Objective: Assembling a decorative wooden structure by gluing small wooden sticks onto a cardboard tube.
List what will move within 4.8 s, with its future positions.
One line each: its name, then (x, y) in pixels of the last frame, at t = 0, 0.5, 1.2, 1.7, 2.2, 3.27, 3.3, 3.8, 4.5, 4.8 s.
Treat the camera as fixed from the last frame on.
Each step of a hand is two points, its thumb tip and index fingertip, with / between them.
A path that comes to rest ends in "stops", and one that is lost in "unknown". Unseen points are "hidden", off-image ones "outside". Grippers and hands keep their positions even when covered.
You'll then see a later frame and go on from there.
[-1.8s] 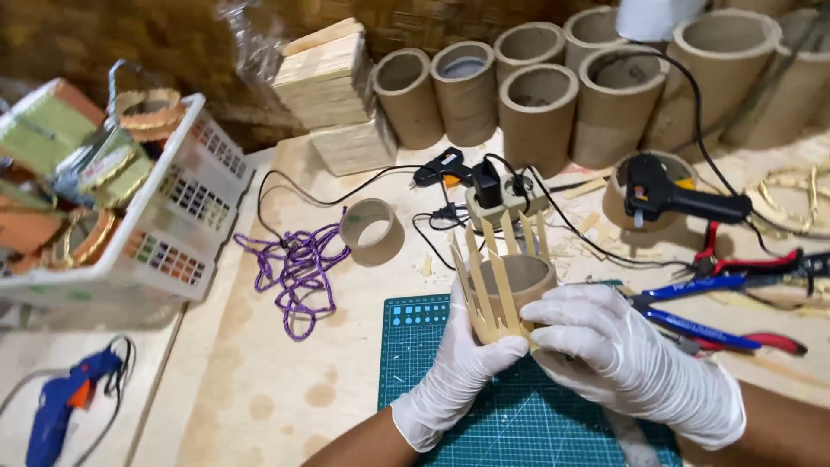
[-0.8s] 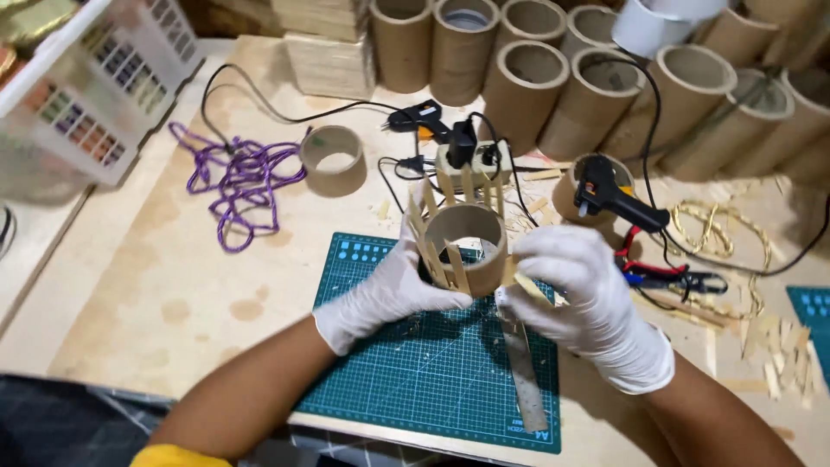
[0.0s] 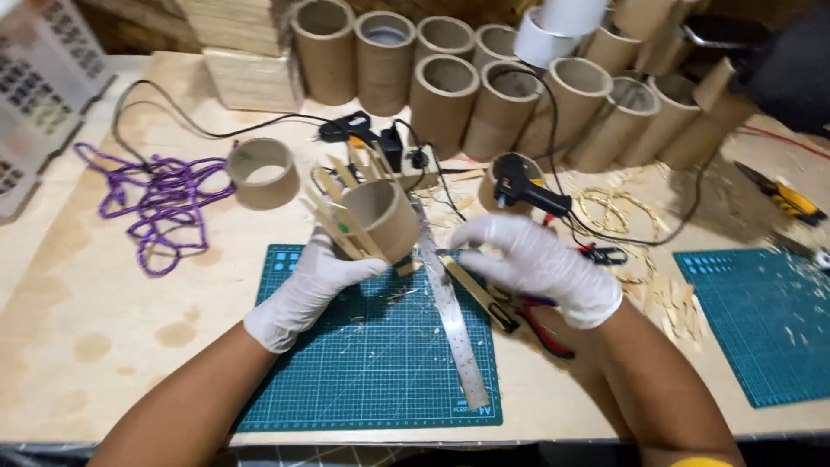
cardboard ring with glued wooden sticks: (372, 221) (368, 214) (376, 227) (362, 226) (333, 246) stops
gold utility knife: (479, 293) (479, 293) (479, 293) (479, 293) (474, 288) (493, 311) (493, 312) (492, 316) (491, 299) (495, 305)
left hand: (393, 265)/(380, 202) (379, 248)/(351, 186) (393, 271)/(358, 194) (383, 283)/(326, 166) (359, 296)/(297, 209) (443, 274)/(462, 266) (445, 269)/(462, 263) (465, 214)/(468, 214) (469, 218)/(468, 212) (487, 188)/(481, 204)
right hand: (460, 257)/(445, 240) (518, 215)/(529, 169) (528, 211)/(527, 167) (497, 298)/(472, 283) (480, 319)/(468, 271) (503, 305)/(508, 292) (496, 315)/(508, 302) (534, 329)/(533, 324) (503, 371)/(487, 342) (529, 384)/(515, 357)

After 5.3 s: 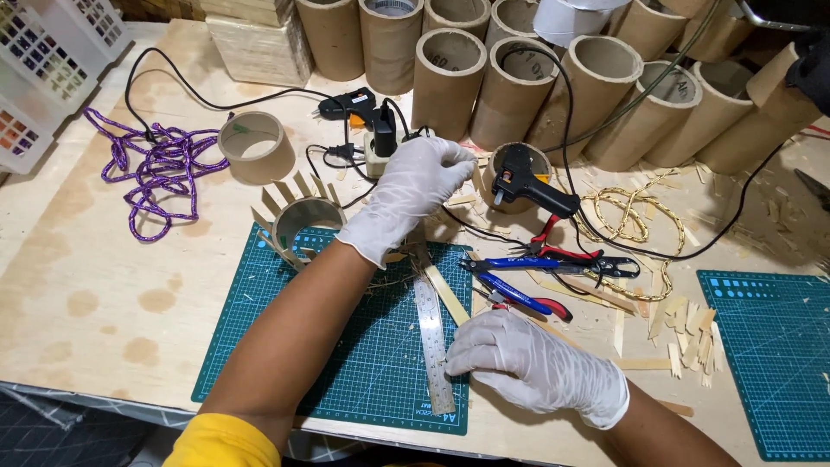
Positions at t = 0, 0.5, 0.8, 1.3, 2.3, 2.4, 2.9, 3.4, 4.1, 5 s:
gold utility knife: (454, 306) (451, 304) (452, 301) (450, 303) (503, 258) (497, 257) (501, 269) (489, 282) (494, 286) (479, 293)
small flat wooden stick: hidden hidden hidden hidden (394, 253) (395, 271) (421, 272) (432, 292) (423, 272) (418, 286)
left hand: (470, 166)/(471, 164) (441, 206)/(444, 191) (460, 181)/(461, 185) (447, 222)/(459, 207) (385, 260)/(393, 250) (382, 268)/(389, 254) (405, 291)/(417, 275) (421, 313)/(428, 304) (417, 277)/(419, 264) (414, 289)/(426, 282)
right hand: (473, 368)/(446, 373) (480, 369)/(443, 363) (475, 362)/(442, 357) (466, 344)/(447, 341) (489, 286)/(474, 241) (464, 275)/(461, 237) (441, 281)/(452, 273) (440, 290)/(436, 264) (435, 284)/(441, 262) (439, 278)/(444, 264)

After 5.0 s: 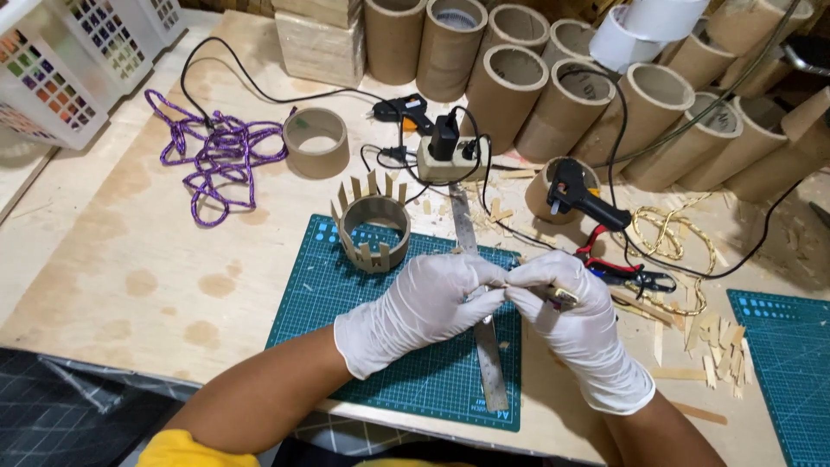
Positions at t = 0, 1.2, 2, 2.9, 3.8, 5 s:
gold utility knife: (559, 297) (539, 316) (521, 314) (566, 280) (551, 279) (566, 317)
small flat wooden stick: (501, 287) hidden hidden (516, 277) (505, 268) (518, 298)
left hand: (501, 289)/(513, 284) (507, 394)/(525, 227) (506, 325)/(516, 222) (510, 286)/(510, 315) (501, 281)/(509, 309) (521, 309)/(523, 332)
right hand: (518, 281)/(524, 268) (491, 305)/(488, 306) (476, 314)/(482, 304) (516, 273)/(522, 246) (532, 282)/(515, 251) (532, 289)/(529, 282)

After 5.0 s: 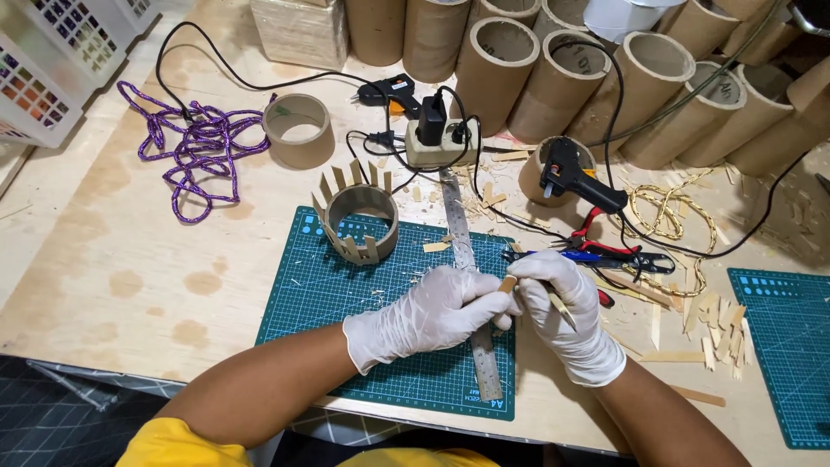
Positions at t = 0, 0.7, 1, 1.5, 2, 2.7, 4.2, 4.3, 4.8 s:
gold utility knife: (558, 304) (518, 280) (511, 281) (515, 278) (512, 288) (512, 289) (508, 280) (507, 278) (506, 272)
small flat wooden stick: (507, 285) (491, 269) (493, 271) (491, 266) (487, 275) (484, 272) (480, 262) (479, 261) (477, 253)
left hand: (509, 297)/(512, 321) (497, 285)/(495, 318) (499, 289)/(504, 323) (494, 283)/(500, 321) (492, 289)/(487, 329) (486, 285)/(484, 327) (478, 270)/(492, 330) (478, 269)/(488, 326) (475, 260)/(500, 296)
right hand: (523, 276)/(519, 269) (524, 290)/(492, 258) (521, 292)/(490, 265) (521, 287)/(498, 260) (513, 298)/(497, 276) (512, 286)/(496, 275) (511, 286)/(500, 276) (510, 288)/(496, 273) (513, 284)/(496, 266)

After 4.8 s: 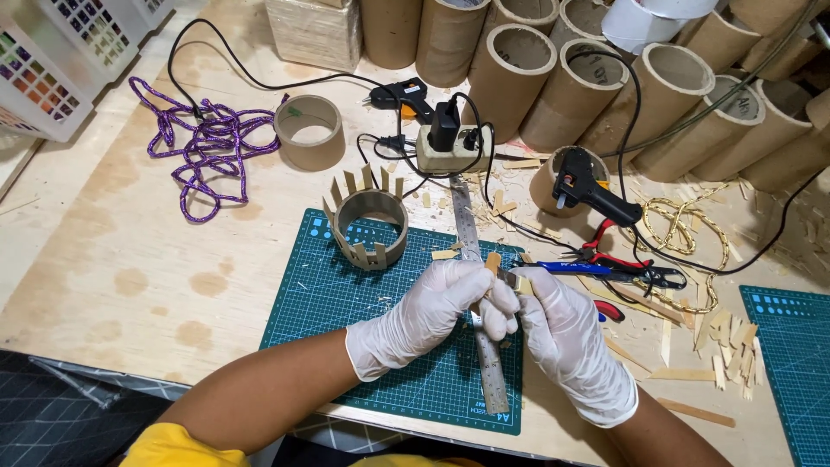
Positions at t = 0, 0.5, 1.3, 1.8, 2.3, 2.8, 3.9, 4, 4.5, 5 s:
gold utility knife: (520, 283) (522, 282) (524, 284) (524, 284) (524, 285) (527, 285) (526, 288) (521, 290) (520, 286) (585, 244)
small flat wooden stick: (493, 263) (496, 265) (495, 260) (497, 264) (499, 267) (503, 275) (494, 269) (492, 269) (493, 266) (504, 282)
left hand: (491, 271)/(514, 308) (497, 275)/(507, 326) (488, 266)/(486, 306) (492, 270)/(486, 310) (496, 281)/(483, 318) (499, 287)/(484, 327) (491, 275)/(487, 319) (487, 274)/(484, 316) (489, 271)/(478, 318) (497, 286)/(488, 339)
right hand: (527, 295)/(510, 276) (526, 297)/(507, 277) (533, 289)/(515, 274) (529, 290)/(511, 274) (527, 290)/(515, 278) (534, 290)/(517, 263) (536, 302)/(513, 264) (529, 304)/(510, 267) (528, 299)/(509, 266) (583, 257)/(565, 236)

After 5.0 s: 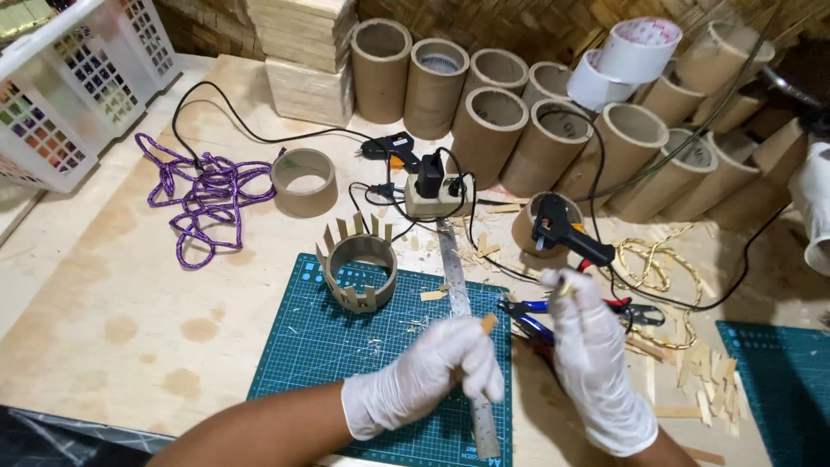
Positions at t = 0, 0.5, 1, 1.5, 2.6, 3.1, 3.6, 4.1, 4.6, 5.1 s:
gold utility knife: (562, 285) (507, 327) (506, 327) (543, 286) (552, 330) (513, 331) (514, 328) (513, 327) (535, 331) (540, 331)
small flat wooden stick: (488, 323) (477, 309) (482, 313) (498, 338) (508, 334) (488, 310) (490, 314) (487, 312) (493, 319) (505, 335)
left hand: (481, 327)/(474, 379) (469, 313)/(465, 359) (481, 316)/(459, 367) (497, 341)/(464, 385) (497, 338)/(493, 368) (479, 316)/(485, 342) (483, 323)/(490, 347) (487, 323)/(502, 335) (491, 323)/(492, 348) (491, 333)/(490, 360)
right hand: (560, 298)/(544, 278) (514, 338)/(497, 313) (508, 335)/(497, 322) (545, 301)/(532, 303) (523, 334)/(513, 308) (520, 349)/(496, 302) (526, 347)/(504, 301) (525, 344)/(501, 301) (505, 343)/(489, 301) (506, 337)/(498, 317)

